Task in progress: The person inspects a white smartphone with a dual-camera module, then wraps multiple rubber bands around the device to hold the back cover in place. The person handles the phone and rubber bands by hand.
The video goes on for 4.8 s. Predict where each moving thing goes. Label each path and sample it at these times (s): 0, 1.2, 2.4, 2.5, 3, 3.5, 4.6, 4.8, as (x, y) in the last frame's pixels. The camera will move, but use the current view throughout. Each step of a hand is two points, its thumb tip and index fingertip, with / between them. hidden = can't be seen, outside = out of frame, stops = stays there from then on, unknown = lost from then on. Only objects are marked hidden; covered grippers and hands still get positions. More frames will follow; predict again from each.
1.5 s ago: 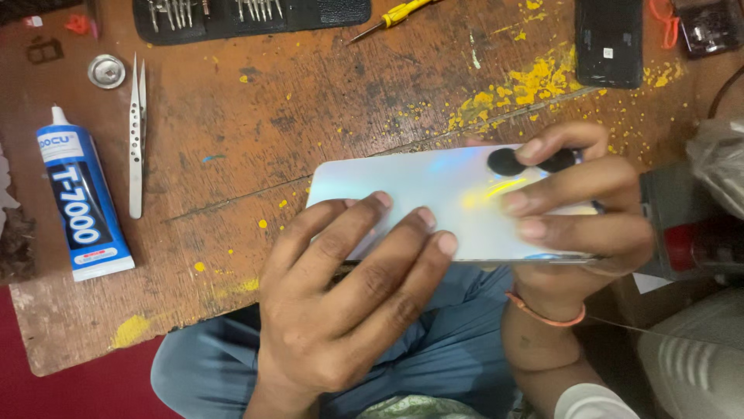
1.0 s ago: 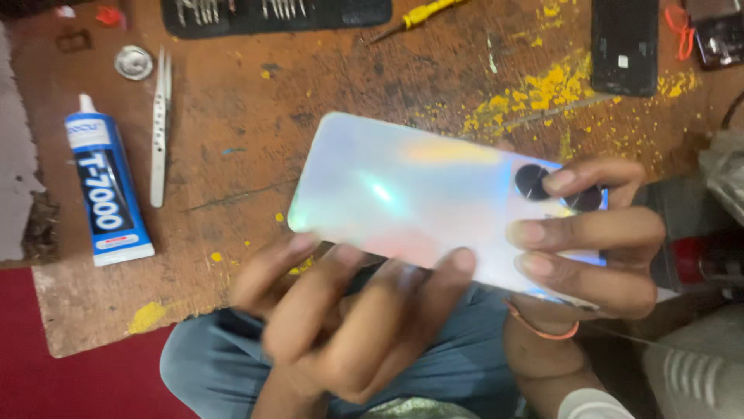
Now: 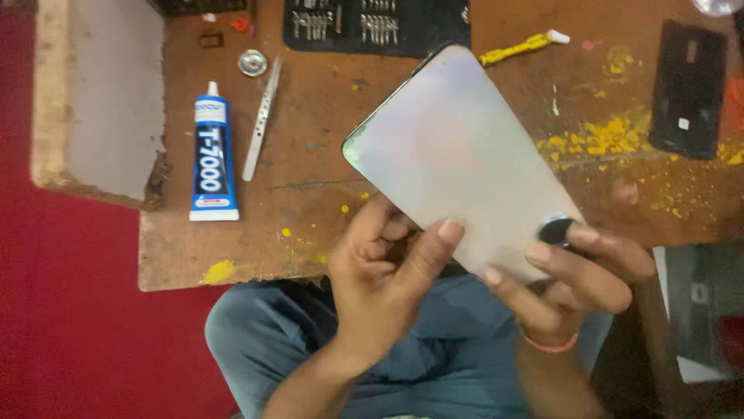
white dual-camera smartphone: (467, 172) (480, 276) (475, 270) (472, 270) (467, 272) (470, 269) (452, 310) (454, 308)
left hand: (450, 225)/(442, 186) (465, 261)/(453, 225) (451, 233)/(464, 207) (447, 233)/(456, 218) (441, 247)/(451, 219) (445, 262)/(463, 224) (426, 294)/(425, 266) (415, 281)/(420, 253)
right hand: (472, 253)/(488, 300) (488, 277)/(478, 242) (462, 290)/(461, 244) (459, 292)/(454, 251) (459, 296)/(453, 255) (460, 296)/(457, 256) (453, 335)/(444, 274) (449, 332)/(433, 271)

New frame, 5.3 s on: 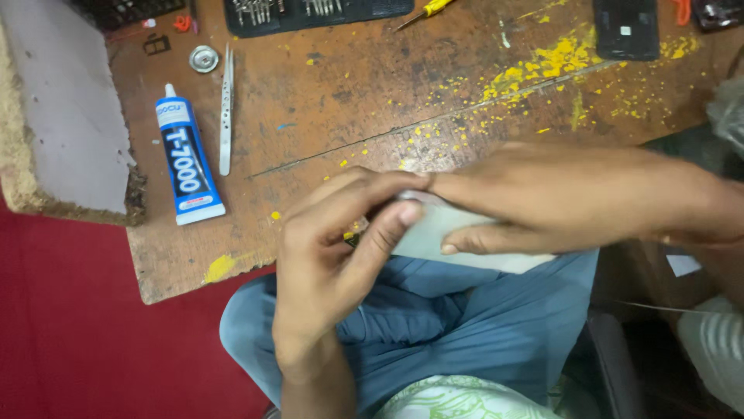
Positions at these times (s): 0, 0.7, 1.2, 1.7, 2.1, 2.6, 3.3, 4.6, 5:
white dual-camera smartphone: (453, 233) (399, 107) (440, 112) (477, 176) (472, 203) (441, 232) (467, 221) (419, 201) (428, 200)
left hand: (412, 213)/(414, 185) (270, 135)/(282, 120) (313, 165)/(310, 151) (394, 228)/(397, 205) (436, 195)/(435, 167) (389, 195)/(408, 179) (445, 220)/(445, 181) (365, 191)/(372, 172) (379, 189)/(382, 173)
right hand: (454, 258)/(426, 205) (453, 163)/(451, 107) (508, 109)/(485, 80) (536, 160)/(511, 137) (508, 199)/(480, 179) (465, 244)/(468, 238) (494, 230)/(466, 208) (470, 197)/(447, 172) (478, 193)/(450, 176)

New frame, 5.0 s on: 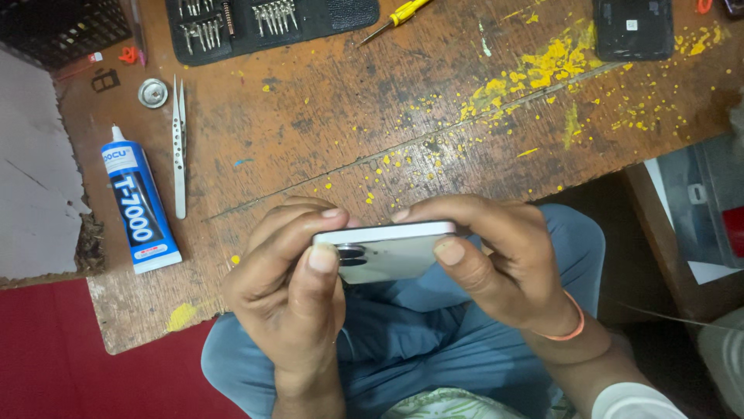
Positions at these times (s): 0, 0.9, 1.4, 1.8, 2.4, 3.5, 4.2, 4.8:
white dual-camera smartphone: (387, 253) (440, 246) (448, 240) (458, 232) (497, 188) (574, 158) (545, 149) (450, 151)
left hand: (328, 246)/(337, 222) (394, 255)/(390, 216) (429, 261)/(403, 216) (434, 266)/(412, 237) (442, 235)/(424, 215) (508, 272)/(489, 242) (487, 235)/(419, 163) (458, 223)/(305, 180)
right hand: (442, 246)/(417, 218) (497, 236)/(444, 211) (534, 163)/(482, 171) (549, 138)/(497, 146) (609, 115)/(560, 115) (715, 104)/(686, 72) (704, 121)/(680, 63) (580, 182)/(529, 131)

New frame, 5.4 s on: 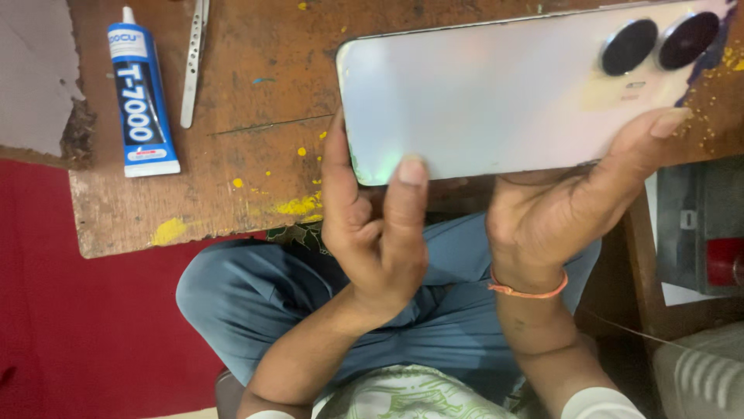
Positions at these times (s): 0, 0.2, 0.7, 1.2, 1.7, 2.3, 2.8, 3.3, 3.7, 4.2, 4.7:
white dual-camera smartphone: (523, 95) (525, 94) (527, 96) (515, 81) (514, 86) (497, 79) (546, 51) (582, 82) (442, 173) (429, 179) (419, 184)
left hand: (405, 168)/(357, 107) (384, 172)/(358, 113) (426, 172)/(381, 111) (405, 155)/(385, 96) (408, 157)/(421, 102) (422, 163)/(430, 119) (449, 160)/(448, 112) outside outside outside unknown
right hand: (667, 151)/(640, 74) (670, 146)/(646, 69) (658, 146)/(645, 79) (643, 108)/(614, 61) (660, 74)/(616, 49) (634, 62)/(595, 35) (623, 87)/(580, 67) (627, 98)/(620, 65) (474, 162)/(455, 149) (460, 162)/(441, 157) (450, 163)/(424, 145)

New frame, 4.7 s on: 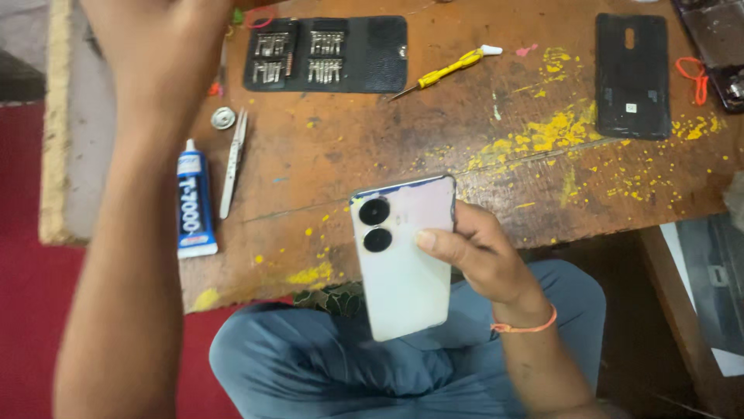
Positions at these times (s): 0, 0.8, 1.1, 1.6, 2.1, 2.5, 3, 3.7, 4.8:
white dual-camera smartphone: (405, 256) outside outside outside outside outside outside outside outside
right hand: (429, 238)/(409, 223) outside outside outside outside outside outside outside outside

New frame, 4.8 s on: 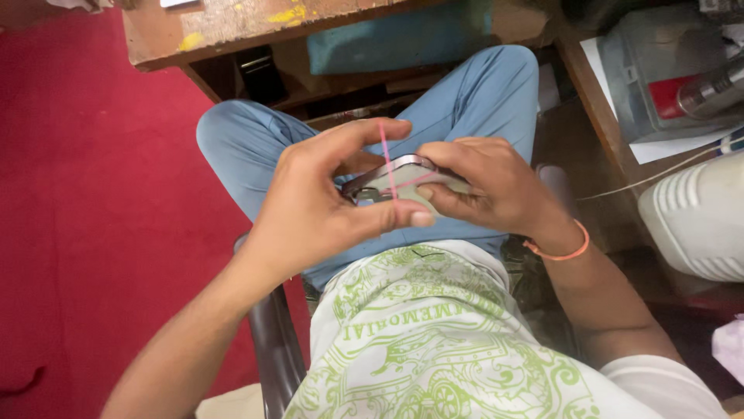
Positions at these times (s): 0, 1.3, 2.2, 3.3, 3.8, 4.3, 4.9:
white dual-camera smartphone: (418, 186) (427, 175) (460, 194) (425, 186) (417, 186) (423, 191) (420, 193)
pink rubber band: (391, 175) (418, 142) (381, 198) (402, 179) (410, 180) (411, 170) (403, 165)
left hand: (424, 222)/(405, 125) (387, 163)/(374, 125) (252, 283)/(271, 290) (409, 205)/(405, 149) (415, 192)/(405, 160) (387, 168)/(383, 147) (332, 136)/(309, 121)
right hand: (424, 196)/(425, 159) (437, 158)/(433, 114) (480, 160)/(459, 124) (433, 194)/(428, 160) (423, 200)/(424, 172) (425, 188)/(416, 131) (431, 172)/(423, 126)

